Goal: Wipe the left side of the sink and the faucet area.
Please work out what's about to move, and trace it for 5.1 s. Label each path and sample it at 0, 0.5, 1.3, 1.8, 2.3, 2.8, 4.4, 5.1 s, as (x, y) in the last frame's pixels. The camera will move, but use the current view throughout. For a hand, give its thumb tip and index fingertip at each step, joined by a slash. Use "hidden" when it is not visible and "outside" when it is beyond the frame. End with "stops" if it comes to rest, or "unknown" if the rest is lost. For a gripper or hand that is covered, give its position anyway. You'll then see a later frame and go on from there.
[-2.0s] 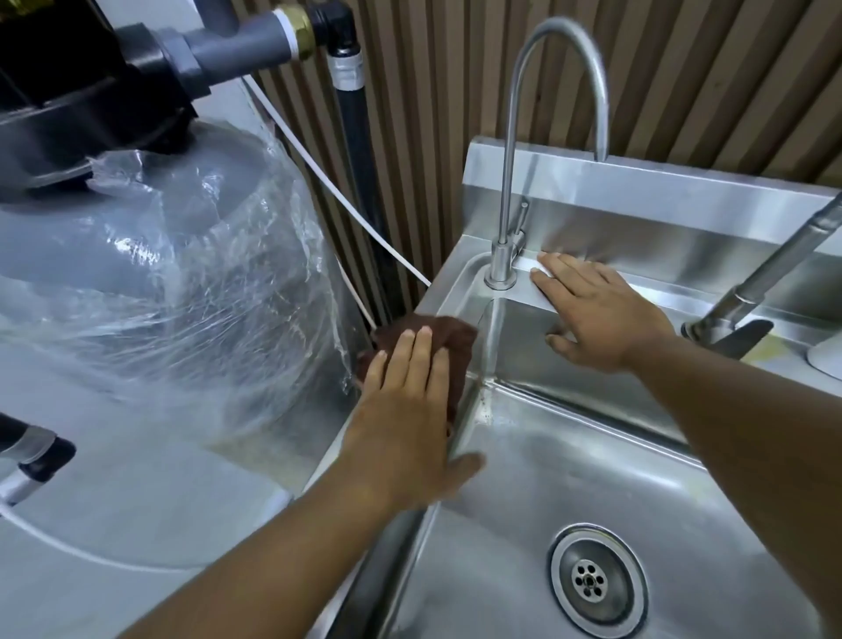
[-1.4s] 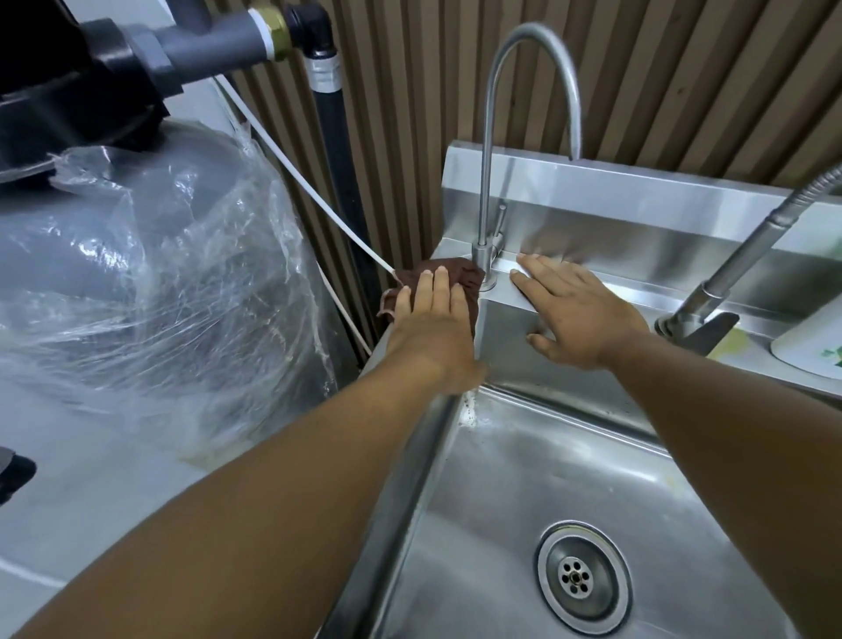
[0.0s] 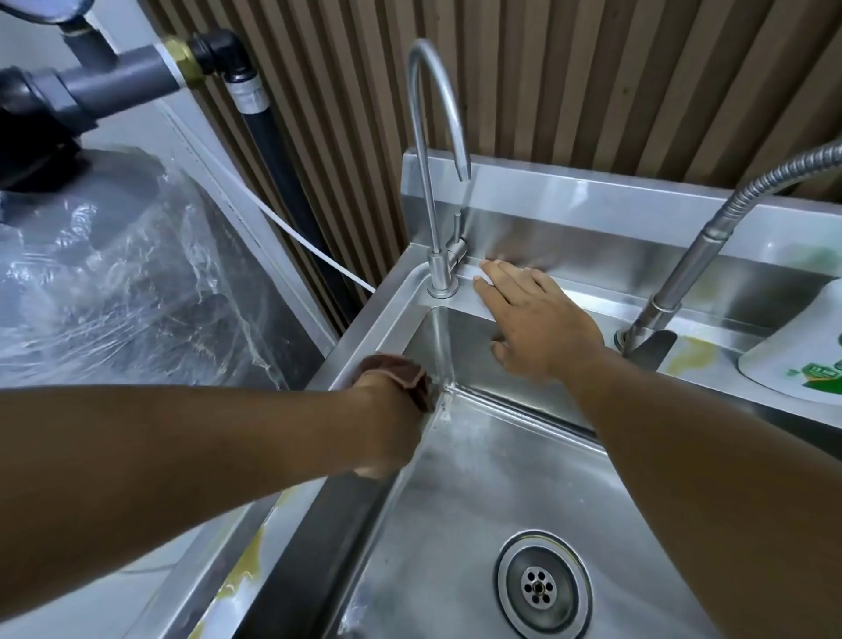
brown cleaning cloth: hidden (385, 394) (374, 341) (368, 350) (268, 495) (357, 369) (413, 322) (265, 525)
right hand: (500, 340)/(484, 278) (501, 344)/(485, 281) (493, 342)/(480, 277) (493, 339)/(478, 275) (497, 341)/(472, 281) (496, 338)/(472, 279) (498, 340)/(472, 279) (451, 355)/(457, 305)

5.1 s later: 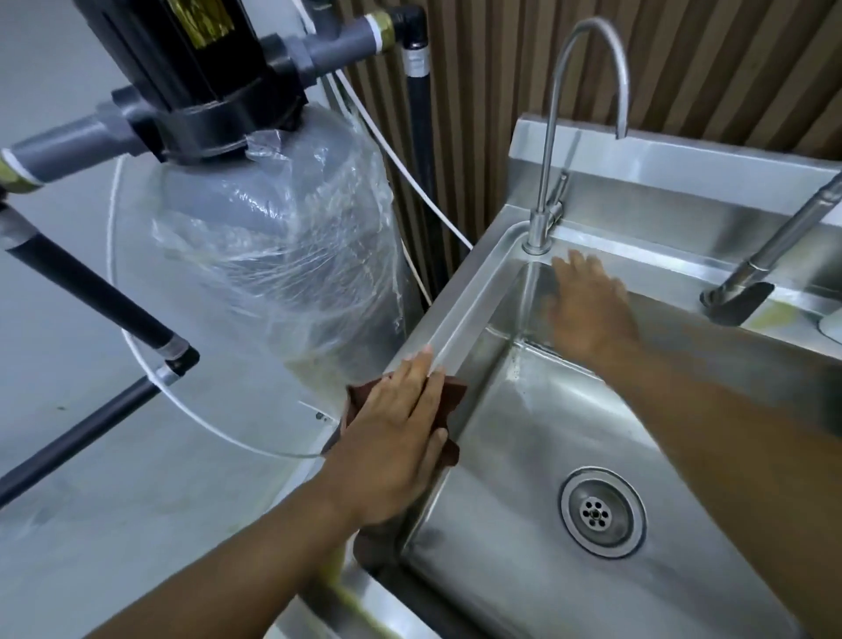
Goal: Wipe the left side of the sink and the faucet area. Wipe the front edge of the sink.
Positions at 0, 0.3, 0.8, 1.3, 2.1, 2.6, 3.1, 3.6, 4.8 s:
brown cleaning cloth: (405, 415) (466, 343) (380, 489) (401, 454) (308, 560) (344, 605) outside (349, 548) (349, 571)
left hand: (444, 428)/(438, 366) (473, 368)/(473, 296) (385, 529)/(397, 428) (413, 442)/(434, 374) (288, 594)/(325, 517) outside/(366, 559) outside/(395, 571) (358, 566)/(367, 461) (355, 603)/(349, 478)
right hand: (550, 301)/(554, 259) (459, 360)/(469, 338) (360, 498)/(378, 467) (406, 427)/(387, 442) (327, 559)/(327, 610) outside/(422, 573) outside/(520, 625) outside outside

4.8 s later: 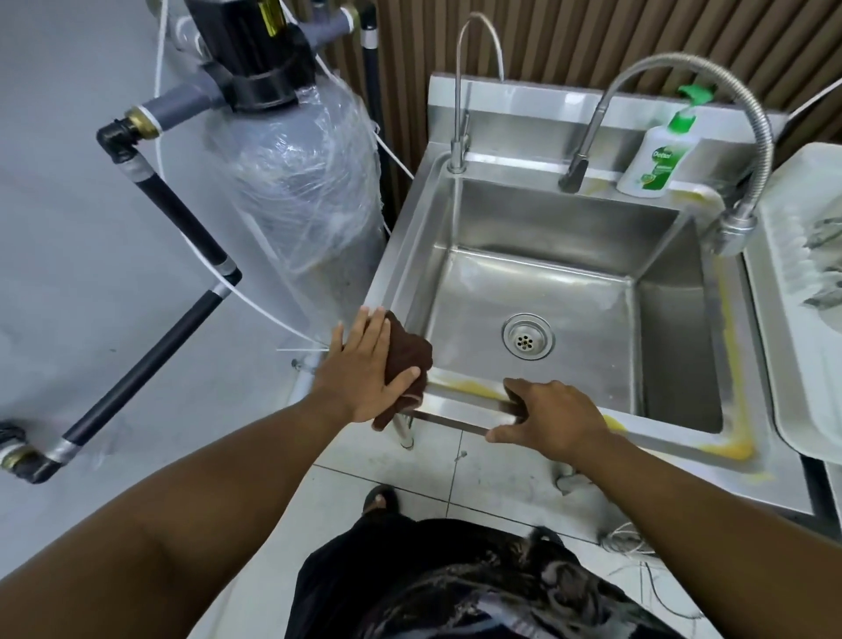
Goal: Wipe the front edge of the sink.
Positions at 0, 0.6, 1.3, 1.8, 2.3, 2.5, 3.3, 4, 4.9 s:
brown cleaning cloth: (401, 361) (403, 354) (383, 345) (382, 358) (381, 351) (390, 342) (423, 390) (496, 405) (467, 396)
left hand: (413, 365)/(383, 318) (416, 352)/(391, 307) (393, 346)/(351, 311) (403, 376)/(397, 332) (416, 364)/(391, 312) (424, 354)/(394, 305) (444, 457)/(438, 368) (539, 462)/(528, 383) (425, 329)/(420, 293)
right hand: (484, 434)/(518, 408) (485, 435)/(521, 409) (485, 434)/(521, 411) (484, 435)/(517, 409) (484, 434)/(515, 409) (486, 435)/(516, 409) (497, 442)/(523, 396) (553, 431)/(575, 403) (424, 413)/(444, 390)

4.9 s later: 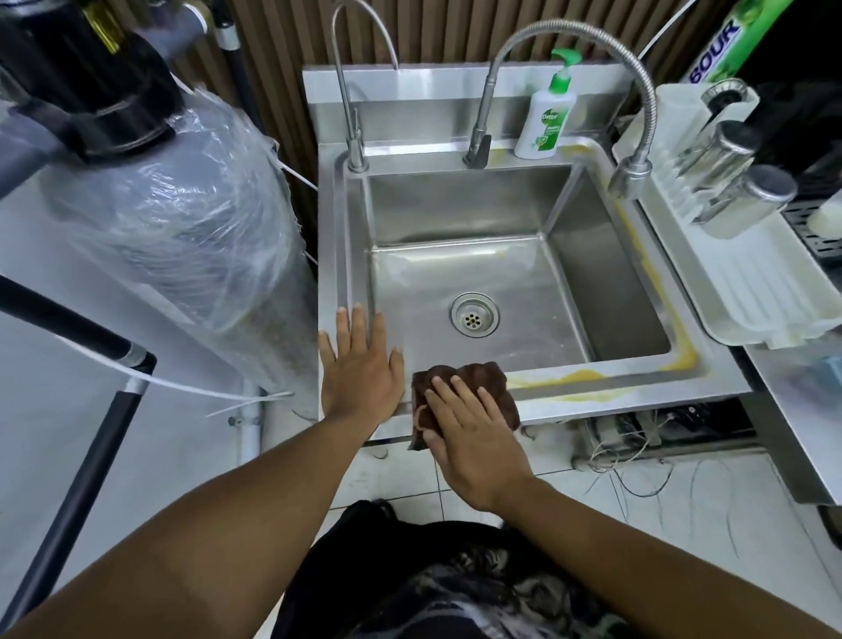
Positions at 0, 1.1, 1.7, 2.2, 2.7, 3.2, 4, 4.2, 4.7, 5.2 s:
brown cleaning cloth: (463, 399) (440, 397) (451, 398) (520, 393) (512, 395) (512, 396) (622, 385) (623, 383) (642, 380) (670, 376)
left hand: (395, 347)/(375, 311) (367, 349)/(360, 311) (370, 348)/(362, 313) (377, 349)/(366, 314) (453, 345)/(439, 312) (453, 345)/(440, 313) (501, 350)/(484, 318) (506, 351)/(490, 319) (505, 352)/(486, 324) (506, 353)/(487, 325)
right hand: (430, 433)/(435, 401) (385, 389)/(399, 394) (402, 398)/(407, 382) (472, 392)/(493, 364) (465, 401)/(504, 375) (473, 401)/(510, 377) (589, 375)/(621, 354) (585, 376)/(613, 354) (611, 371)/(624, 347) (642, 371)/(653, 350)

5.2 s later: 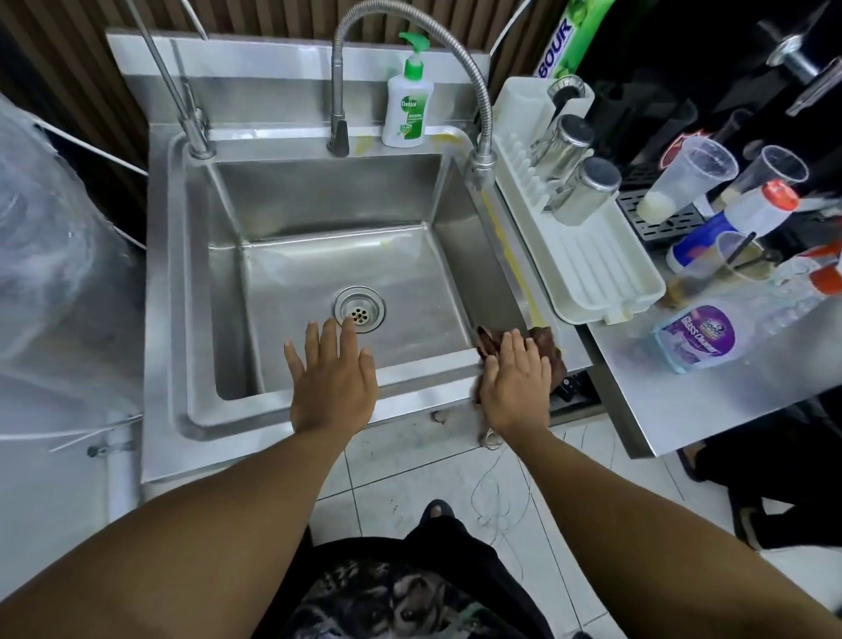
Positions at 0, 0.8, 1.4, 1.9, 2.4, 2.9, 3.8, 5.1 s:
brown cleaning cloth: (522, 358) (497, 369) (512, 361) (542, 353) (538, 351) (554, 348) (471, 378) (478, 375)
left hand: (364, 351)/(347, 323) (436, 328)/(421, 307) (452, 332)/(437, 310) (459, 329)/(435, 310) (463, 327)/(435, 310) (463, 324)/(434, 306) (285, 379)/(313, 362) (302, 353)/(290, 348)
right hand: (496, 356)/(510, 335) (463, 387)/(465, 361) (495, 377)/(491, 357) (500, 355)/(503, 368) (517, 357)/(533, 336) (538, 355)/(546, 336) (434, 385)/(438, 357) (436, 370)/(449, 343)

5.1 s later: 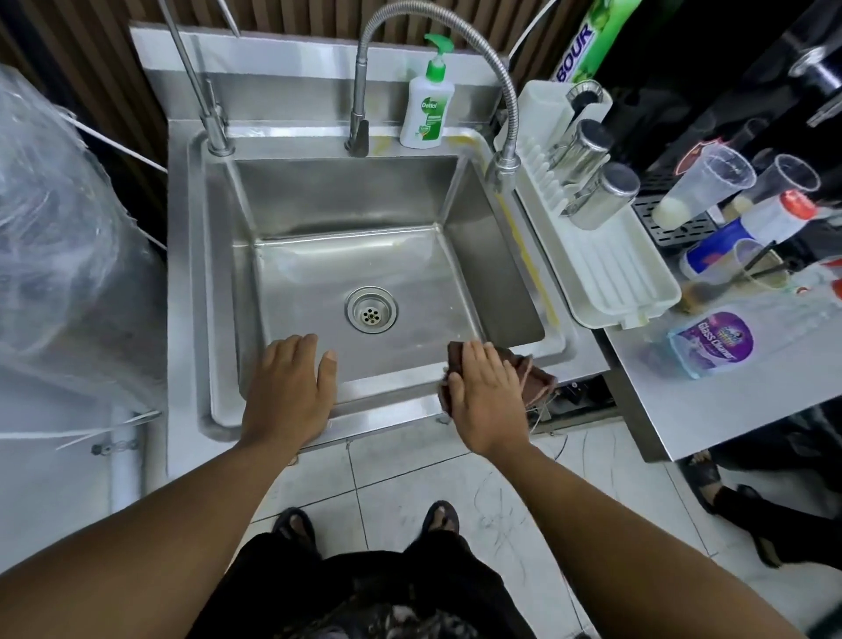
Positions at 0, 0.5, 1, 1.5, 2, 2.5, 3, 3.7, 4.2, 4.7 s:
brown cleaning cloth: (500, 378) (493, 380) (558, 364) (521, 370) (360, 402) (349, 400) (222, 435) (450, 386) (555, 361) (560, 350)
left hand: (327, 355)/(312, 349) (424, 336)/(414, 331) (435, 331)/(421, 329) (313, 337)/(310, 327) (253, 343)/(255, 329) (345, 413)/(332, 375) (255, 508)/(229, 399) (477, 448)/(440, 346) (571, 427)/(545, 327) (489, 320)/(485, 308)
right hand: (459, 373)/(469, 346) (458, 383)/(461, 356) (518, 351)/(536, 333) (470, 352)/(479, 368) (267, 427)/(276, 393) (354, 411)/(364, 371) (233, 445)/(247, 383) (455, 390)/(458, 345) (565, 367)/(566, 348) (529, 349)/(556, 327)

